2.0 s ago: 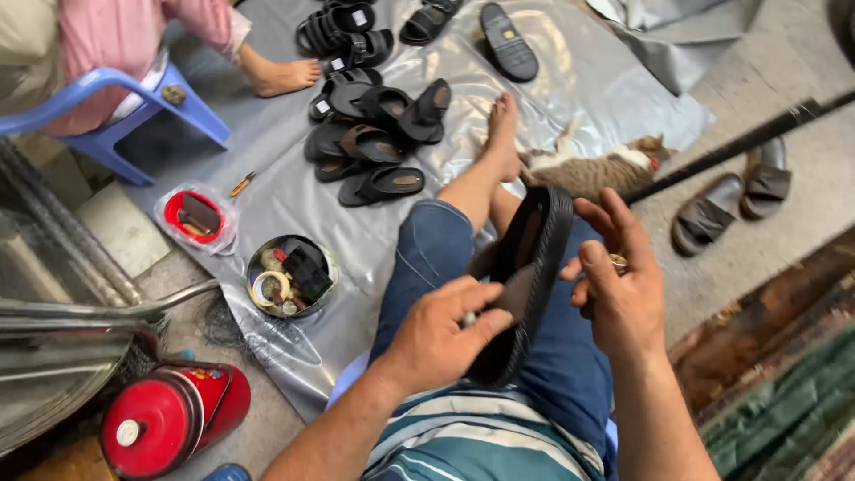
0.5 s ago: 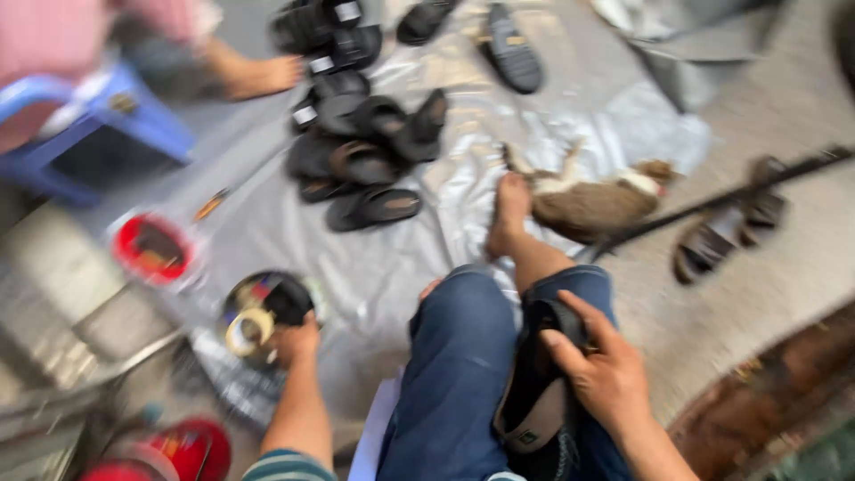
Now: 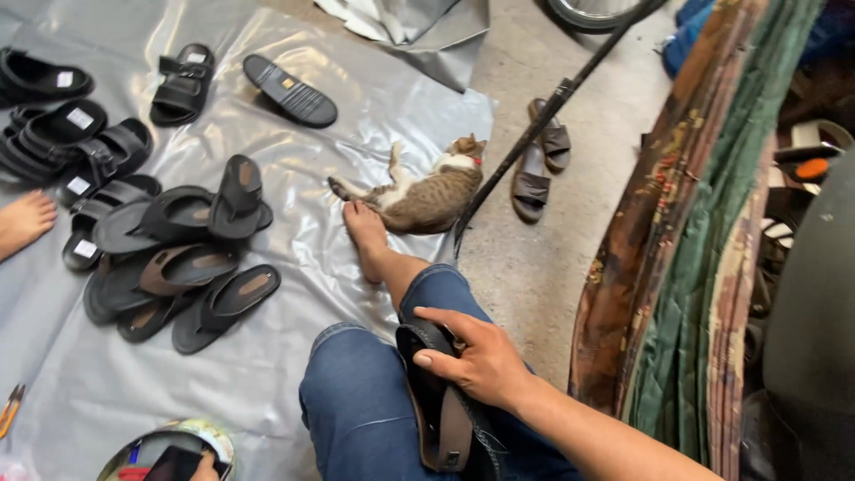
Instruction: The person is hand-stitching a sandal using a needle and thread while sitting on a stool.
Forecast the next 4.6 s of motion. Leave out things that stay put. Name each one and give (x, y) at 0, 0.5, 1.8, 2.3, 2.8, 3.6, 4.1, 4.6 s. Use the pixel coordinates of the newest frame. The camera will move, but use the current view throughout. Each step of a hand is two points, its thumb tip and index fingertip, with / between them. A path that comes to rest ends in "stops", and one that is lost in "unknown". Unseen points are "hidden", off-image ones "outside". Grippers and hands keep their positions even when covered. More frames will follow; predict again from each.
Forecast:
black smartphone: hidden hidden (712, 325) (691, 327) outside (658, 312) (656, 336) (656, 336)
stitching awl with brass collar: hidden (522, 334) (672, 319) hidden hidden (646, 300) (683, 323) (547, 420)
green and camouflage hammock: (701, 247) (701, 247) (717, 273) (726, 297) (733, 307) (703, 293) (710, 358) (710, 358)
right hand: (420, 357)/(417, 311) (491, 326)/(477, 304) (657, 306)/(652, 303) (652, 319)/(647, 320) outside (631, 300)/(629, 302) (656, 314)/(659, 306) (518, 440)/(513, 412)

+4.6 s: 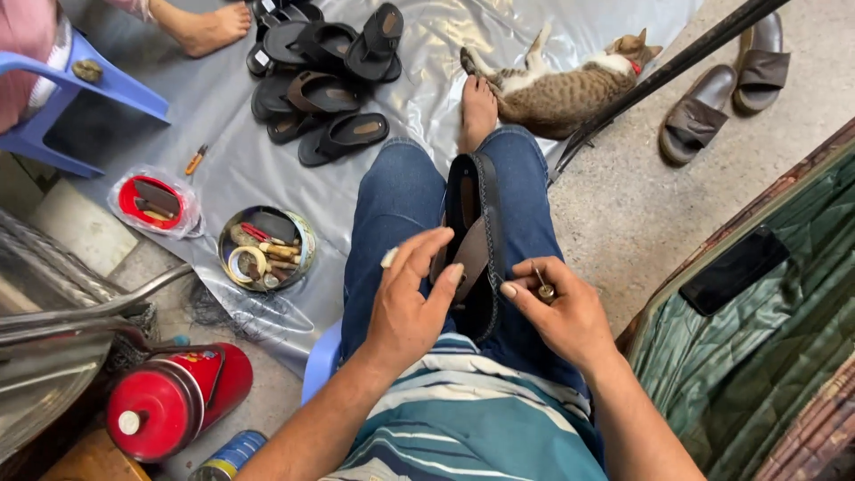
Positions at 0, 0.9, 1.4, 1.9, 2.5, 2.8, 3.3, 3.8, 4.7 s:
black sandal with brown strap: (472, 247) (470, 233) (460, 232) (466, 243) (461, 238) (461, 238) (461, 238) (461, 238) (463, 229)
stitching awl with brass collar: (545, 289) (583, 268) (708, 187) (492, 178) (529, 200) (531, 261) (525, 203) (531, 238) (518, 247)
thin stitching thread: hidden (486, 286) (483, 284) (444, 286) (455, 273) (458, 273) (413, 256) (413, 283) hidden
left hand: (457, 270)/(452, 233) (485, 274)/(473, 265) (463, 296)/(458, 289) (402, 306)/(402, 300) (413, 293)/(417, 256) (454, 293)/(448, 252) (370, 247)/(382, 245) (363, 268)/(378, 255) (484, 270)/(464, 243)
right hand: (506, 290)/(516, 269) (575, 270)/(576, 263) (652, 171)/(674, 137) (465, 189)/(474, 141) (512, 206)/(489, 178) (508, 283)/(509, 258) (517, 226)/(495, 209) (529, 256)/(507, 233) (510, 257)/(495, 245)

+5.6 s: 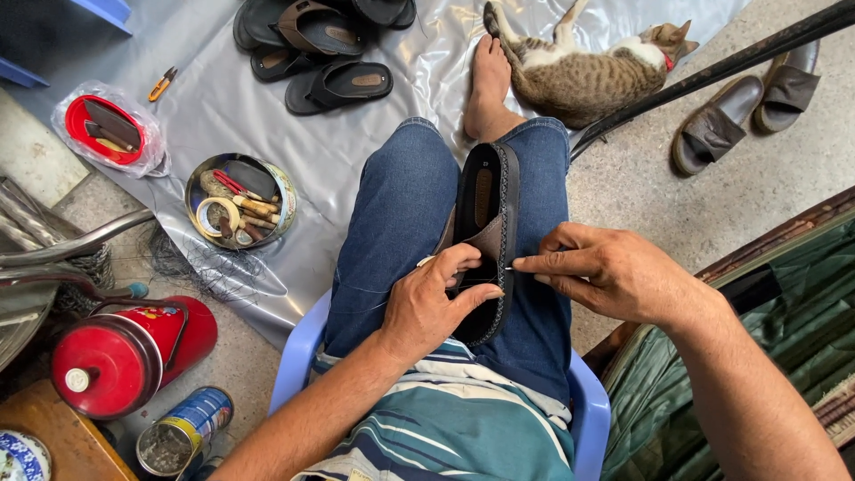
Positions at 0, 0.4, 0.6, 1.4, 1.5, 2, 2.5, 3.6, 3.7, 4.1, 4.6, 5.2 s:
stitching awl with brass collar: (532, 271) (529, 270) (529, 270) (523, 266) (523, 265) (512, 262) (504, 275) (505, 271) (502, 272) (503, 273) (565, 271) (577, 285)
thin stitching thread: hidden hidden hidden hidden hidden hidden hidden (480, 289) (479, 287) (495, 281) (516, 273) (521, 283)
left hand: (496, 290)/(477, 252) (498, 290)/(478, 252) (501, 288)/(479, 252) (509, 283)/(482, 246) (510, 282)/(483, 245) (507, 282)/(480, 246) (484, 299)/(479, 290) (472, 293)/(478, 277) (465, 291)/(460, 276) (474, 290)/(461, 283) (480, 277)/(465, 271) (493, 287)/(469, 267)
right hand: (532, 277)/(512, 266) (535, 275)/(514, 267) (540, 278)/(518, 269) (530, 270)/(518, 268) (529, 270)/(518, 269) (521, 272)/(514, 267) (514, 282)/(505, 276) (513, 274)/(503, 275) (512, 271)/(501, 273) (511, 280)/(502, 273) (595, 302)/(550, 261) (536, 307)/(531, 252)

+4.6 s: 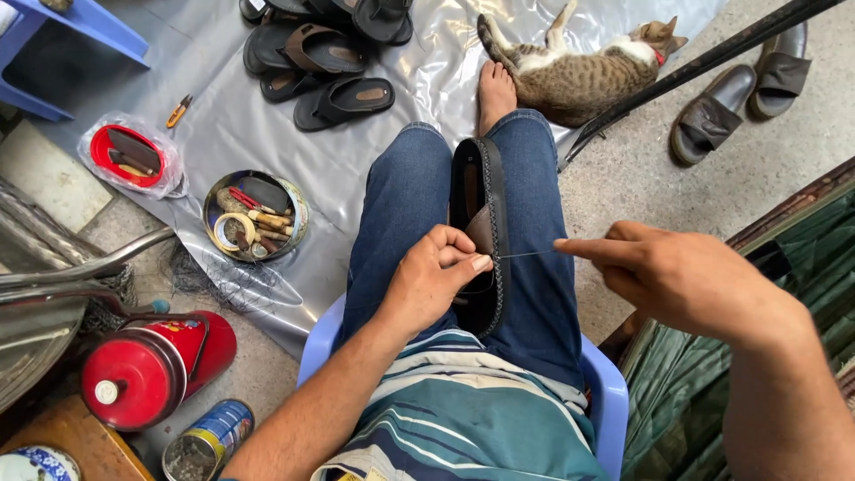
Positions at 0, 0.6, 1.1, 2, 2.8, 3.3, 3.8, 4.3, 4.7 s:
black sandal with brown strap: (478, 234) (483, 233) (488, 236) (465, 219) (464, 224) (464, 229) (465, 236) (465, 245) (465, 245)
stitching awl with brass collar: (568, 249) (581, 261) (564, 247) (538, 239) (545, 244) (518, 274) (514, 280) (535, 254) (505, 284)
thin stitching thread: (521, 254) (527, 263) hidden hidden hidden hidden hidden (473, 287) (466, 284)
right hand: (599, 275)/(554, 241) (542, 284)/(534, 234) (527, 253)/(527, 260) (503, 239)/(512, 249) (523, 245)/(530, 256) (489, 283)/(498, 286) (489, 285)/(470, 276) (510, 263)/(492, 259) (478, 289)/(470, 278)

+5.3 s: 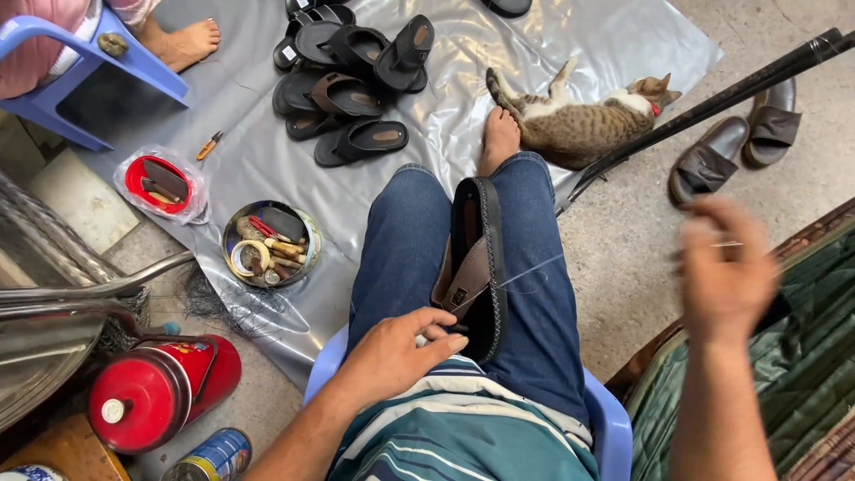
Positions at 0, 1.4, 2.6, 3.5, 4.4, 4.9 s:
stitching awl with brass collar: (728, 247) (548, 289) (551, 316) (569, 273) (543, 266) (529, 265)
thin stitching thread: (534, 269) hidden hidden (439, 274) (375, 282) (378, 286)
left hand: (461, 341)/(455, 327) (469, 305)/(477, 290) (488, 319)/(494, 285) (171, 235)/(180, 220) (491, 326)/(482, 323) (469, 299)/(472, 289)
right hand: (696, 228)/(707, 209) (518, 288)/(512, 285) (511, 323)/(519, 328) (547, 260)/(536, 251) (550, 273)/(534, 250) (534, 275)/(518, 257)

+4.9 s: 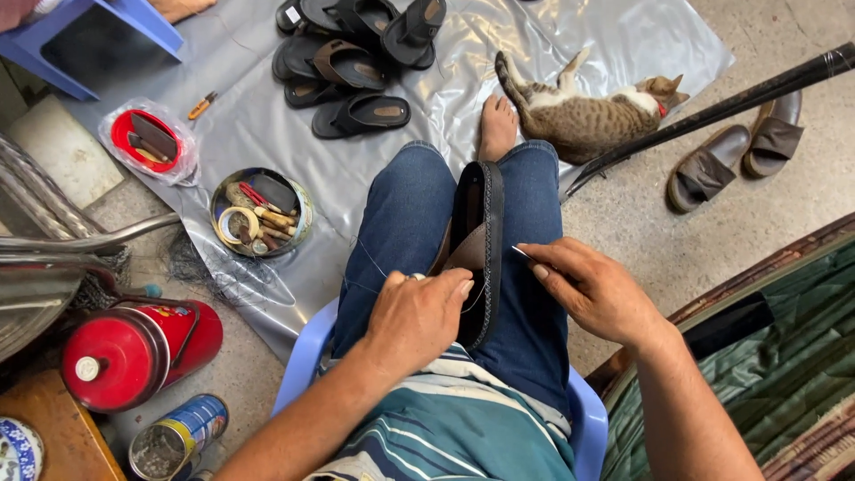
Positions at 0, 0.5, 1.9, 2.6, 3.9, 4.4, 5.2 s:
stitching awl with brass collar: (530, 258) (525, 273) (521, 270) (518, 269) (501, 263) (504, 265) (511, 271)
left hand: (466, 286)/(470, 277) (488, 289)/(476, 260) (492, 302)/(473, 260) (495, 300)/(470, 256) (498, 296)/(470, 253) (496, 306)/(467, 271) (467, 300)/(461, 305)
right hand: (535, 268)/(520, 248) (527, 281)/(507, 262) (540, 282)/(508, 265) (527, 276)/(504, 265) (510, 268)/(501, 267) (512, 272)/(504, 265) (521, 283)/(504, 269)

